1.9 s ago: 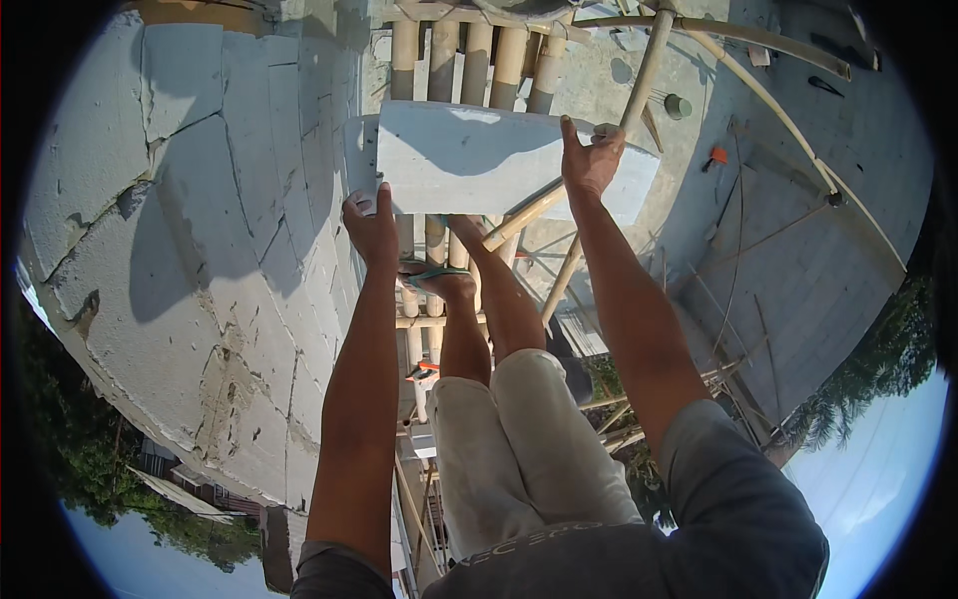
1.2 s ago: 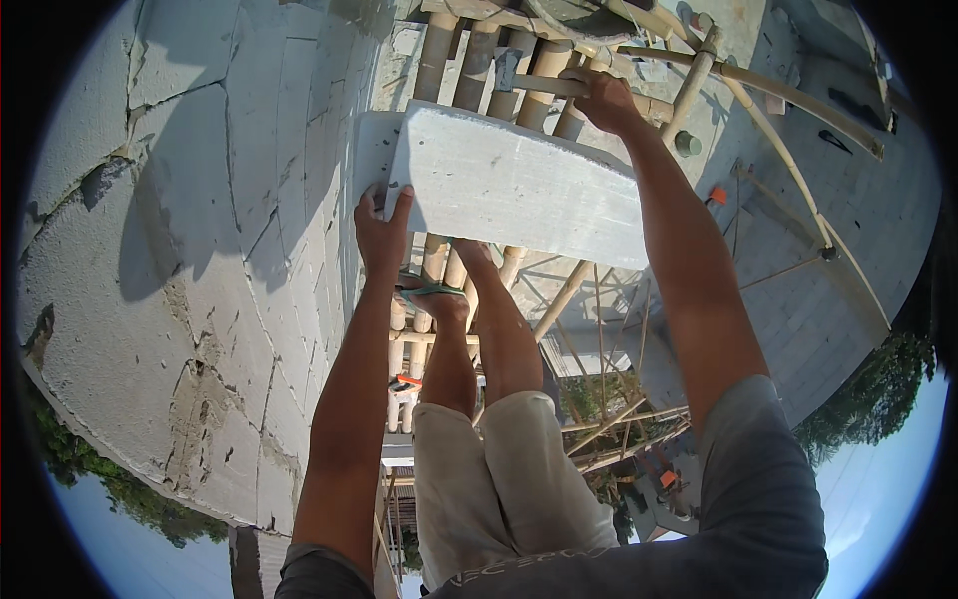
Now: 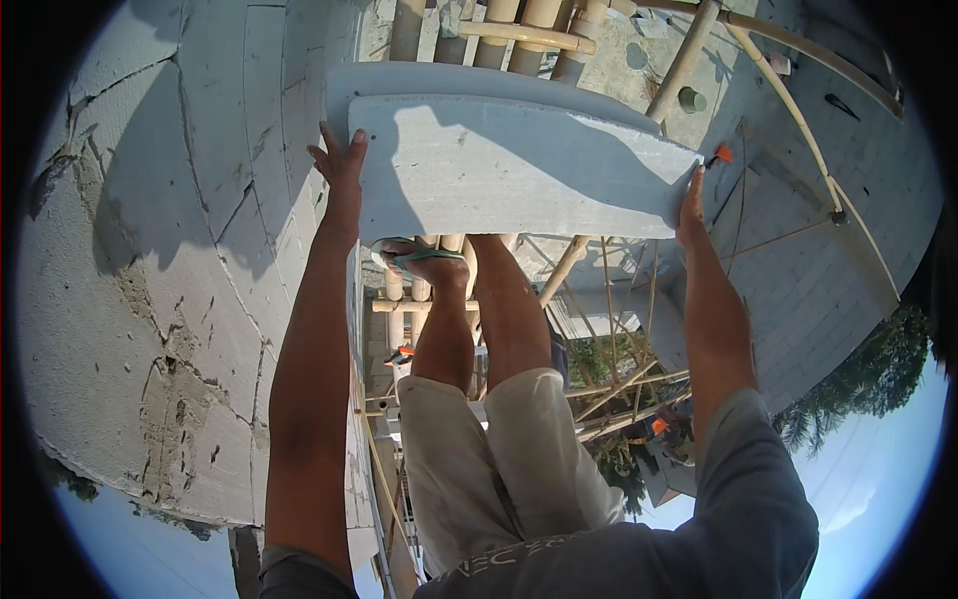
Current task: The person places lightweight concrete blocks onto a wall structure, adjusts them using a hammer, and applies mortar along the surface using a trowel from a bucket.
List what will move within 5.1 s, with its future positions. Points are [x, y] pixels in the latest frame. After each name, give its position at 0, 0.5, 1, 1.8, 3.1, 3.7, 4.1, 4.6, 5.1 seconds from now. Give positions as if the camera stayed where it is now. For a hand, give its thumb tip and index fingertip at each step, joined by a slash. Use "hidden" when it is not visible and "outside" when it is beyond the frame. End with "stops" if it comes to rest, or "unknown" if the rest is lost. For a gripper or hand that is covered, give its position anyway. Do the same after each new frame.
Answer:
white lightweight concrete block: [524, 168] [533, 277] [381, 549] [81, 483] [111, 289] [124, 255] [134, 263] [117, 320] [127, 232]
left hand: [362, 128]/[321, 127] [321, 371]/[316, 331] outside outside [252, 582]/[213, 589] [258, 579]/[220, 588] [260, 578]/[223, 589] outside/[185, 596] outside/[144, 567]
right hand: [702, 164]/[687, 170] [777, 217]/[749, 194] unknown

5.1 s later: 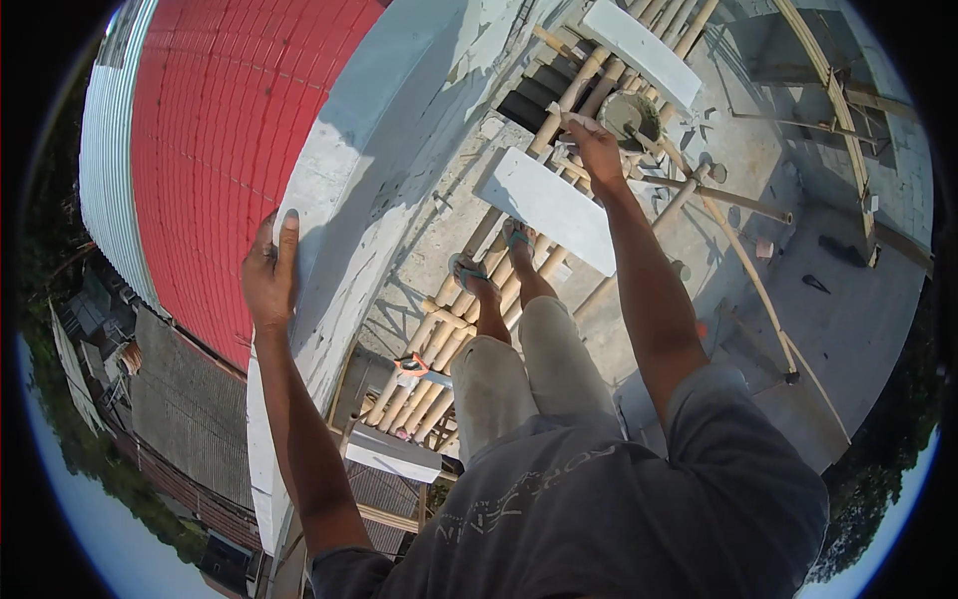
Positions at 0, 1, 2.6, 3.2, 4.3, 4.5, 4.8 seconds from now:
hammer with wooden handle: [576, 169] [589, 169] [404, 189] [557, 211] [396, 242] [394, 234] [400, 229]
left hand: [289, 213]/[280, 206] [240, 240]/[249, 233] [299, 223]/[305, 212] [330, 165]/[309, 135] [349, 172]/[319, 137] stops
right hand: [571, 118]/[563, 117] [584, 166]/[593, 165] [422, 252]/[432, 219] [551, 230]/[548, 232] [380, 232]/[371, 241] [376, 224]/[365, 231] [381, 220]/[372, 228]

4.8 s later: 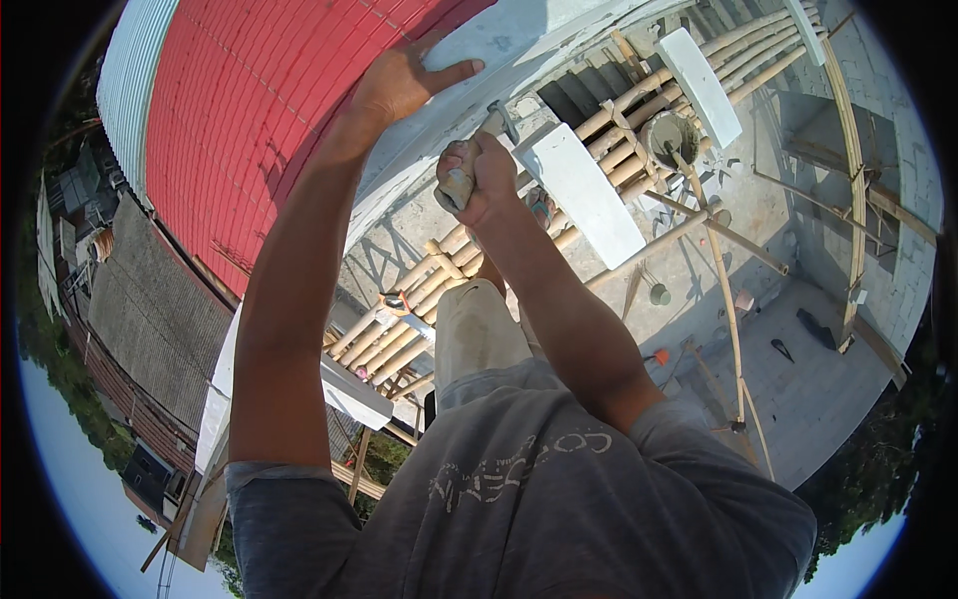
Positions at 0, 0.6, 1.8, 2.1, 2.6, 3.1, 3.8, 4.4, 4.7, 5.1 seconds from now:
hammer with wooden handle: [479, 147] [634, 69] [673, 105] [699, 72] [687, 33] [658, 54] [666, 39] [663, 43] [659, 6] [671, 12]
left hand: [476, 66]/[444, 38] [457, 38]/[452, 31] [457, 46]/[442, 41] [449, 47]/[441, 40] [445, 46]/[443, 42] outside outside stops
right hand: [477, 128]/[465, 132] [597, 129]/[618, 116] [673, 132]/[661, 131] [710, 80]/[696, 85] [692, 32]/[677, 36] [669, 61]/[656, 61] [681, 45]/[666, 41] [668, 39]/[656, 35] [661, 10]/[652, 5] [676, 20]/[665, 25]

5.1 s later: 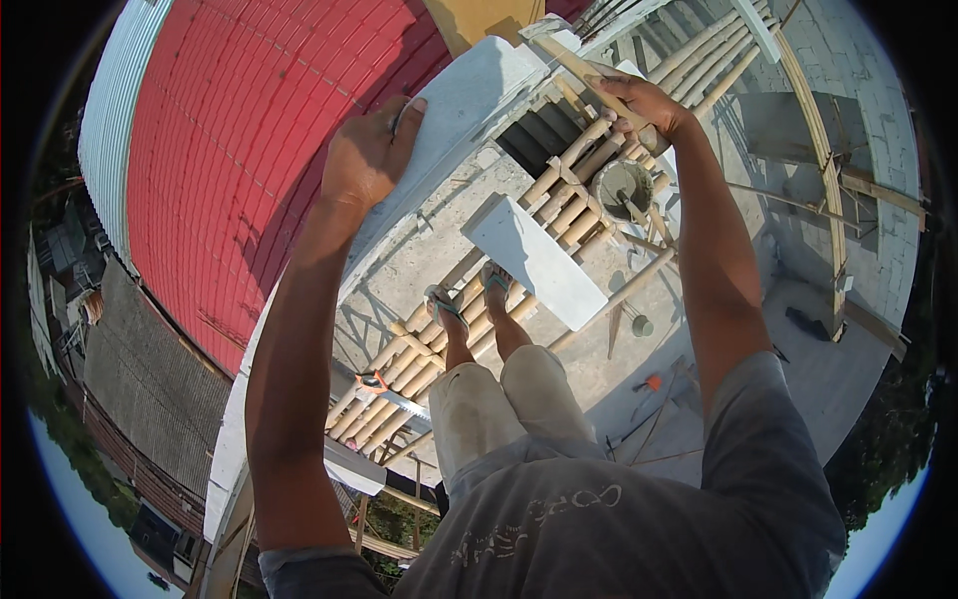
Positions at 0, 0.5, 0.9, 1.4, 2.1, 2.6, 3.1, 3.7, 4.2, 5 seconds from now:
hammer with wooden handle: [587, 75] [602, 119] [534, 126] [629, 120] [570, 152] [597, 435] [550, 356] [334, 341] [486, 350] [546, 414]
left hand: [419, 99]/[411, 110] [422, 103]/[412, 113] [426, 101]/[414, 112] [426, 97]/[416, 101] [424, 97]/[405, 96] [267, 301]/[264, 275] [258, 330]/[252, 307] [265, 326]/[252, 298] [256, 329]/[247, 303] [386, 402]/[386, 384]
right hand: [591, 88]/[584, 92] [596, 142]/[601, 127] [578, 176]/[579, 128] [614, 149]/[617, 122] [577, 160]/[571, 169] [585, 425]/[588, 433] [546, 373]/[552, 363] [376, 370]/[382, 350] [501, 377]/[514, 360] [539, 411]/[537, 420]

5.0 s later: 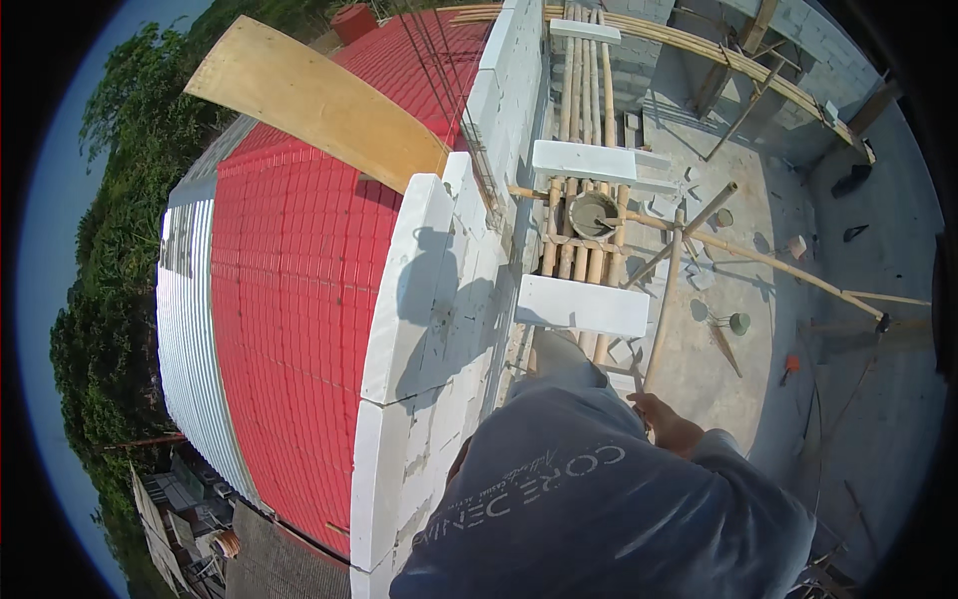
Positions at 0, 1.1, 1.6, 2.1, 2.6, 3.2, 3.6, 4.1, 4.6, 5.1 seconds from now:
hammer with wooden handle: [638, 389] [633, 334] [628, 302] hidden hidden [631, 333] [647, 378] [635, 344] [652, 318] [651, 349]
left hand: [487, 426]/[486, 419] [461, 430]/[463, 428] [470, 422]/[469, 420] [538, 426]/[543, 422] [566, 435]/[573, 429] [455, 420]/[452, 413] [397, 341]/[370, 325] stops
right hand: [630, 391]/[634, 400] [630, 342]/[638, 351] [626, 309]/[637, 318] [611, 263]/[627, 265] [572, 258]/[589, 258] [632, 343]/[643, 352] [634, 381]/[641, 394] [633, 354]/[645, 363] [641, 330]/[647, 342] [633, 388]/[640, 398]

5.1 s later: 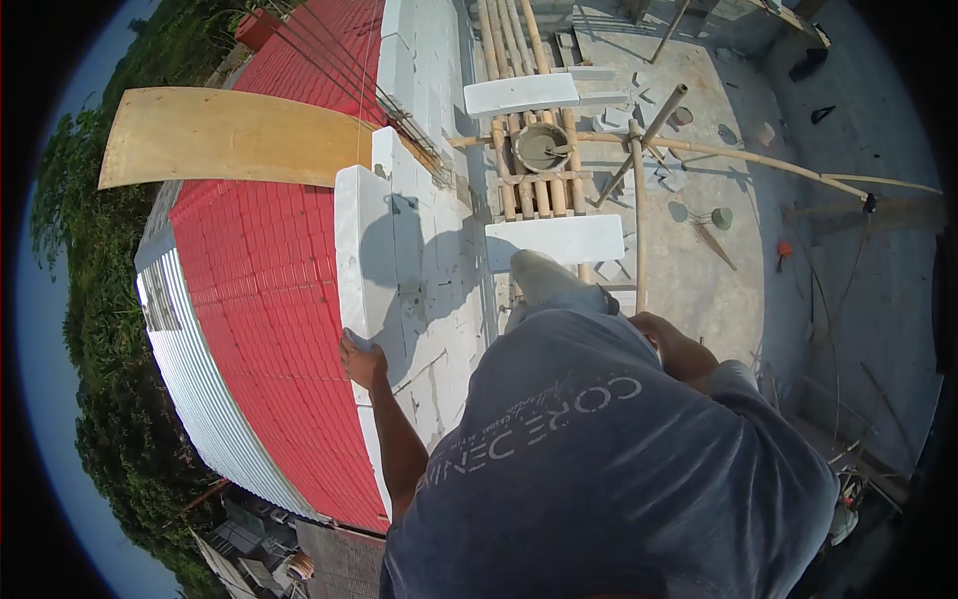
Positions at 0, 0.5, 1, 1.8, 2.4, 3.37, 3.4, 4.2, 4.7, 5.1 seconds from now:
hammer with wooden handle: [630, 276] [635, 307] [633, 276] [627, 226] [618, 139] [571, 87] [567, 88] [540, 97] [530, 83] [530, 83]
mortar bucket: [542, 147] [542, 147] [542, 147] [542, 147] [542, 147] [542, 147] [542, 147] [544, 152] [525, 119] [482, 67]
trowel with wooden handle: [558, 151] [558, 151] [558, 151] [558, 151] [558, 151] [558, 151] [558, 151] [558, 151] [541, 140] [523, 79]
left hand: [374, 342]/[345, 327] [374, 342]/[345, 327] [377, 337]/[345, 328] [368, 248]/[330, 246] [359, 255]/[329, 252] [469, 174]/[452, 173] [483, 167]/[465, 170] [531, 165]/[527, 170] [519, 133]/[519, 134] [472, 83]/[473, 90]
right hand: [622, 319]/[630, 328] [630, 314]/[632, 327] [627, 305]/[631, 319] [628, 242]/[635, 258] [624, 173]/[634, 188] [586, 122]/[597, 124] [580, 120]/[590, 121] [545, 118]/[553, 112] [544, 138]/[551, 137] [517, 75]/[524, 75]

